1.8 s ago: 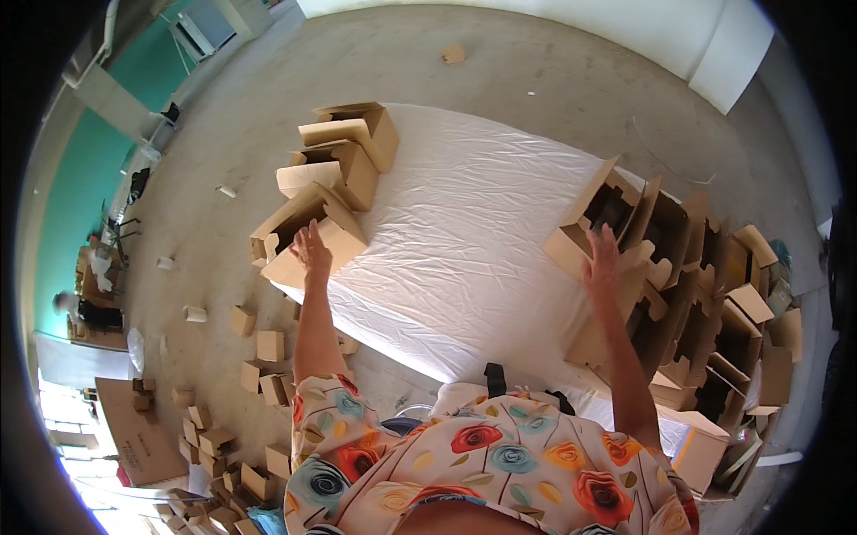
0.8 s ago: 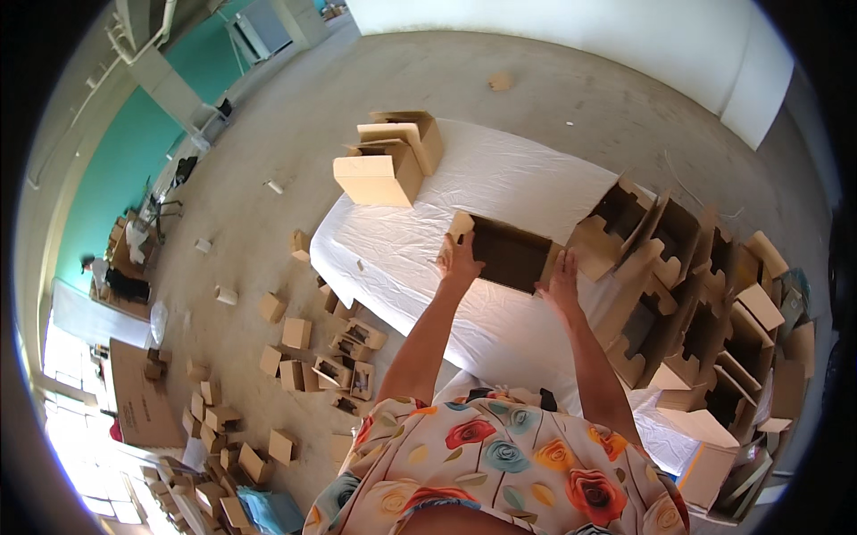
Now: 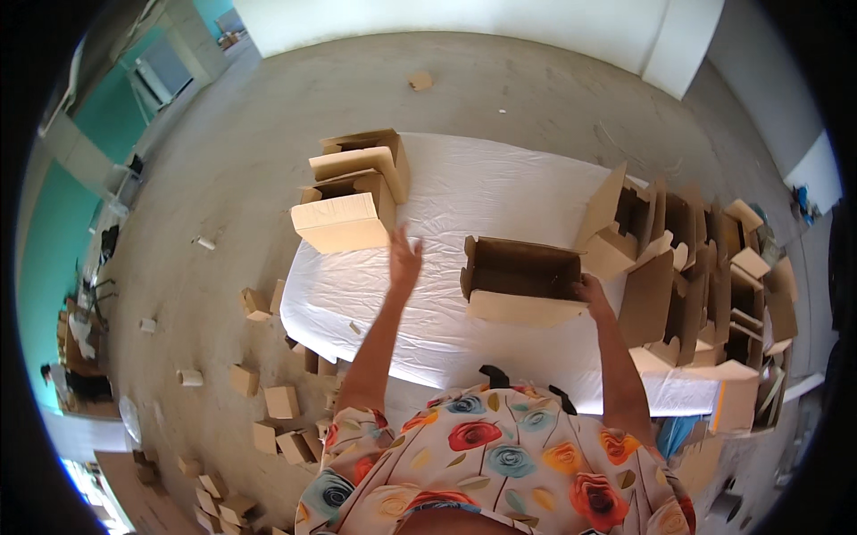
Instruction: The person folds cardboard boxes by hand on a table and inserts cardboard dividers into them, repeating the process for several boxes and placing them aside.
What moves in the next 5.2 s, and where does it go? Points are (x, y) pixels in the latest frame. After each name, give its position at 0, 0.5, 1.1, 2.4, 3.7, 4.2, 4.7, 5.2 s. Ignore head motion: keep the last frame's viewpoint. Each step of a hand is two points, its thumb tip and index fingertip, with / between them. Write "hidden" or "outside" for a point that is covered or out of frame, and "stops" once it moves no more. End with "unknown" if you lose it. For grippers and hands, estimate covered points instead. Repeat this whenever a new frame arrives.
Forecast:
brown cardboard box with flaps: (524, 278) (529, 286) (520, 294) (516, 297) (513, 295) (508, 292) stops
brown cardboard box with flaps: (344, 213) (344, 213) (352, 242) (352, 274) (348, 252) (382, 253) stops
small olive-green carton: hidden hidden hidden hidden (357, 237) (394, 225) (512, 289) (532, 284)
left hand: (409, 245)/(393, 231) (334, 239)/(331, 199) (345, 254)/(351, 250) (382, 290)/(387, 270) (349, 251)/(358, 235) (353, 256)/(328, 215) (485, 302)/(480, 268) (489, 280)/(502, 261)
right hand: (567, 283)/(566, 280) (578, 302)/(576, 294) (575, 304)/(572, 295) (572, 307)/(573, 292) (567, 303)/(570, 291) (564, 300)/(568, 290) stops

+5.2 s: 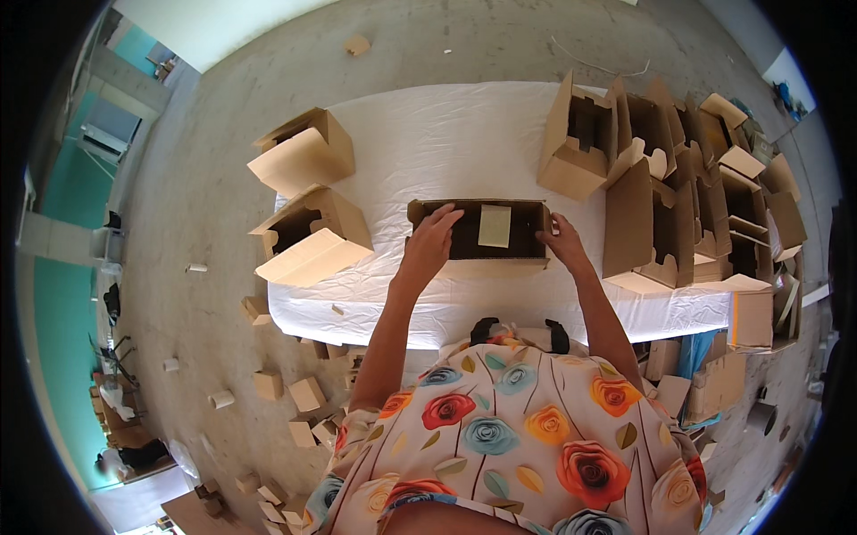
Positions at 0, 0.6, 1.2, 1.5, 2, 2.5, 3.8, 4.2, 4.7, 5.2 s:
brown cardboard box with flaps: (479, 231) (477, 234) (482, 234) (481, 228) (482, 228) (480, 229) (486, 233) (478, 240) (545, 239) (577, 231)
left hand: (447, 232)/(456, 209) (477, 229)/(475, 209) (442, 207)/(440, 186) (431, 186)/(419, 181) (457, 212)/(444, 194) (455, 239)/(447, 194) (431, 199)/(414, 189) (431, 219)/(417, 210) (501, 251)/(491, 241) (521, 255)/(506, 231)
right hand: (538, 235)/(549, 216) (536, 235)/(552, 211) (553, 224)/(571, 205) (548, 219)/(560, 197) (527, 234)/(542, 199) (528, 265)/(531, 238) (527, 253)/(536, 245) (530, 254)/(542, 248) (593, 231)/(602, 217) (585, 231)/(597, 210)

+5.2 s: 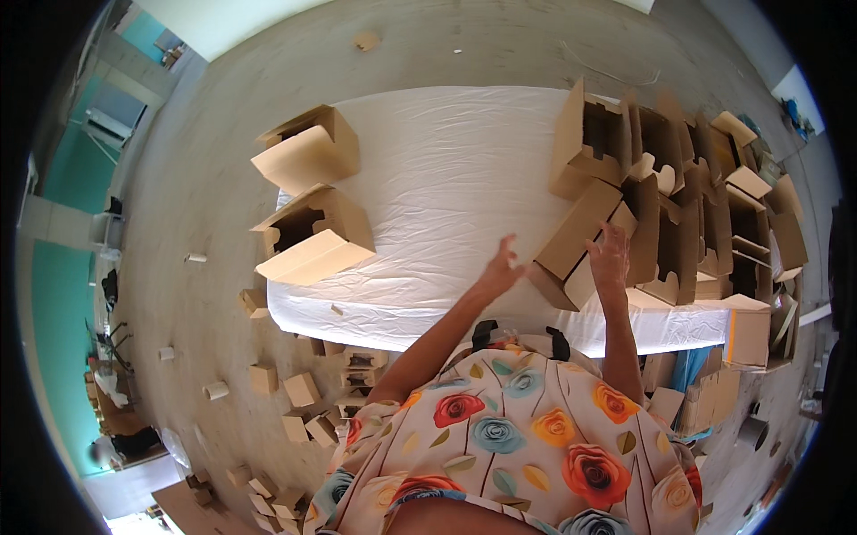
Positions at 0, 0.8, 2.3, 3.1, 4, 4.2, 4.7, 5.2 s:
brown cardboard box with flaps: (316, 237) (376, 227) (425, 253) (457, 243) stops
brown cardboard box with flaps: (307, 150) (307, 150) (307, 150) (309, 147) (320, 234) (322, 237) stops
left hand: (526, 265)/(512, 240) (383, 245)/(388, 242) (350, 259)/(345, 245) (302, 164)/(298, 141) (327, 238)/(331, 232) (330, 255)/(326, 247) (345, 252)/(344, 227) (340, 243)/(334, 224)
right hand: (591, 245)/(603, 225) (446, 237)/(439, 217) (483, 230)/(482, 226) (521, 228)/(521, 230) stops

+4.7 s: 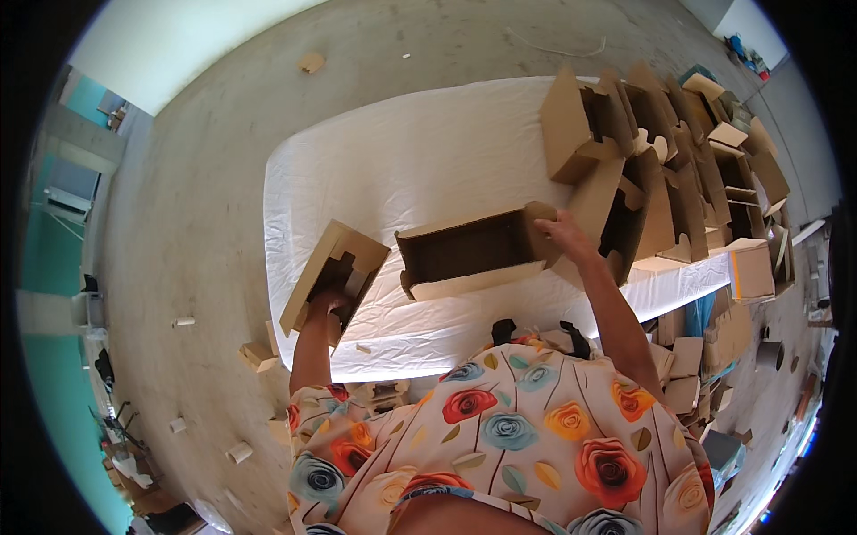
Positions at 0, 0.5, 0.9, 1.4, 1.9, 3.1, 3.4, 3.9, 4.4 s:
brown cardboard box with flaps: (473, 250) (474, 253) (470, 251) (472, 256) (473, 255) (474, 259) (470, 252) (492, 234) (549, 207)
brown cardboard box with flaps: (335, 280) (330, 281) (328, 274) (316, 269) stops
slim white carton: hidden hidden (303, 291) (460, 249) (465, 262) (463, 255) hidden hidden hidden
left hand: (356, 289)/(348, 262) (350, 280)/(336, 262) (285, 314)/(284, 298) (423, 259)/(423, 247) (442, 276)/(436, 254) (407, 229)/(397, 225) (409, 246)/(394, 238) (453, 258)/(433, 248) (523, 241)/(495, 229)
right hand: (536, 221)/(537, 224) (536, 222)/(536, 226) (532, 221)/(535, 219) (536, 228)/(540, 226) (536, 227)/(542, 222) (514, 266)/(518, 248) (521, 254)/(536, 231) (540, 216)/(545, 199) (552, 216)/(554, 192)

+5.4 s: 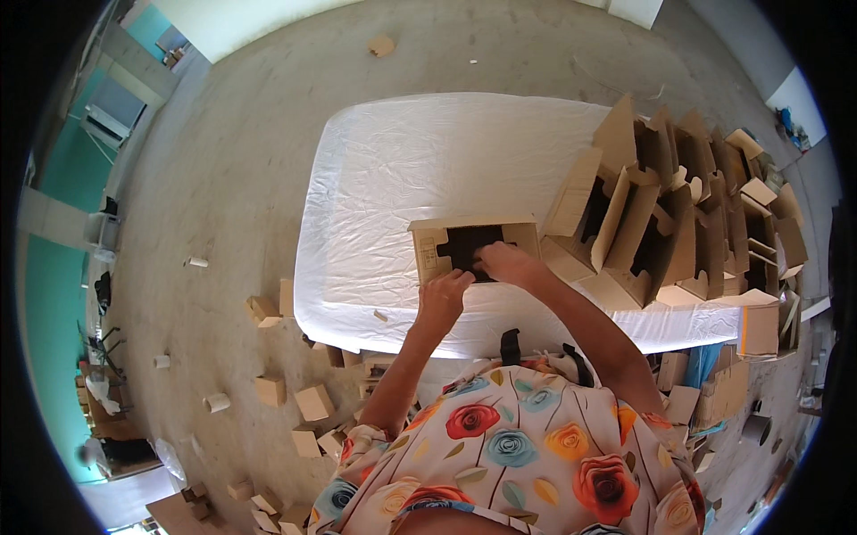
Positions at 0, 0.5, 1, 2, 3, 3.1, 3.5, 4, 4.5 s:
brown cardboard box with flaps: (473, 250) (482, 249) (468, 247) (397, 230) (398, 242) (395, 238) (396, 237) (403, 247) (403, 248)
left hand: (465, 283)/(470, 283) (463, 275)/(454, 265) (416, 278)/(416, 251) (356, 264)/(325, 220) (381, 249)/(347, 208) (379, 253)/(348, 209) (382, 244)/(355, 203) (378, 245)/(355, 211) (376, 244)/(354, 212)
right hand: (476, 265)/(482, 262) (517, 275)/(522, 268) (539, 264)/(529, 240) (454, 250)/(464, 195) (415, 286)/(415, 232) (424, 266)/(422, 208) (423, 279)/(419, 210) (587, 203)/(596, 200) (581, 195)/(574, 199)

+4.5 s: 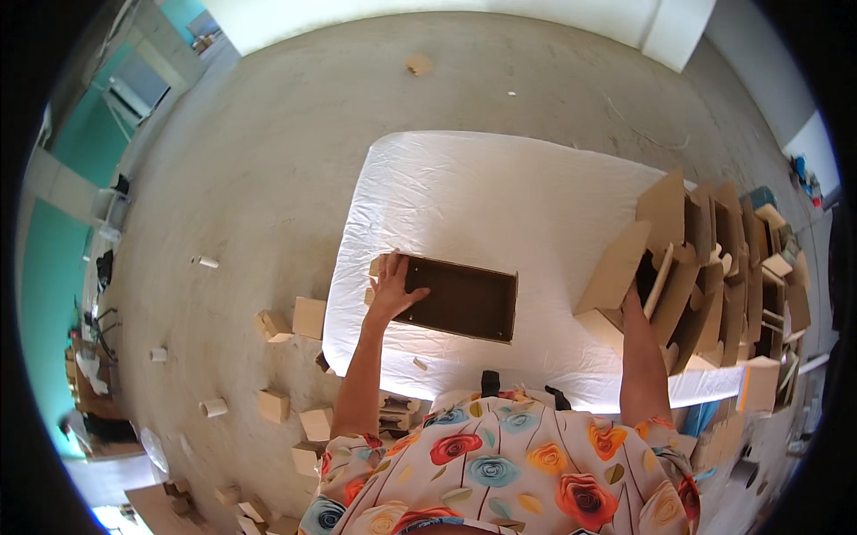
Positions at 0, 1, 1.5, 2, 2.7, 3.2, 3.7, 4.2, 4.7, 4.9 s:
brown cardboard box with flaps: (449, 297) (450, 293) (448, 291) (454, 299) (453, 293) (455, 284) (453, 291) (459, 290) (426, 234) (390, 189)
slim white carton: hidden (639, 289) (498, 311) (456, 321) (456, 321) (456, 321) hidden hidden hidden hidden
left hand: (428, 295)/(405, 256) (413, 292)/(405, 255) (403, 285)/(409, 253) (400, 287)/(408, 257) (410, 280)/(412, 260) (446, 277)/(435, 255) (401, 265)/(391, 246) (415, 285)/(394, 268) (394, 257)/(373, 246) (371, 219)/(349, 216)
right hand: (622, 258)/(613, 260) (637, 270)/(647, 276) (531, 327)/(526, 299) (525, 295)/(526, 281) (503, 264)/(517, 264) (492, 257)/(512, 246) (498, 322)/(525, 263) (505, 303)/(526, 286) (475, 219)/(476, 202) (426, 155)/(429, 143)

